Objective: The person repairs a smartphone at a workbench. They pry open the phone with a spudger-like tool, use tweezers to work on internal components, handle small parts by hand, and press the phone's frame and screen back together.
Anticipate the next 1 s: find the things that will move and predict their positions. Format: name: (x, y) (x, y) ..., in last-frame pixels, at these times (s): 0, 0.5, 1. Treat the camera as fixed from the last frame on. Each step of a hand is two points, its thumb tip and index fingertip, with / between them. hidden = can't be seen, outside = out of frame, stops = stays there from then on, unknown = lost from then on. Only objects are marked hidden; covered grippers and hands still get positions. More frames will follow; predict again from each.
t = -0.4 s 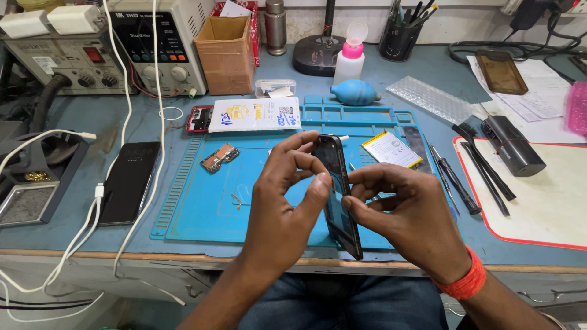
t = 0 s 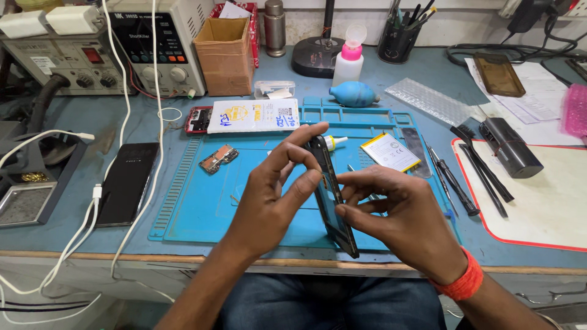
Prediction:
black smartphone: (332, 195) (329, 191) (348, 173)
right hand: (342, 212)/(338, 182) (344, 200)/(341, 179) (365, 185)/(363, 163)

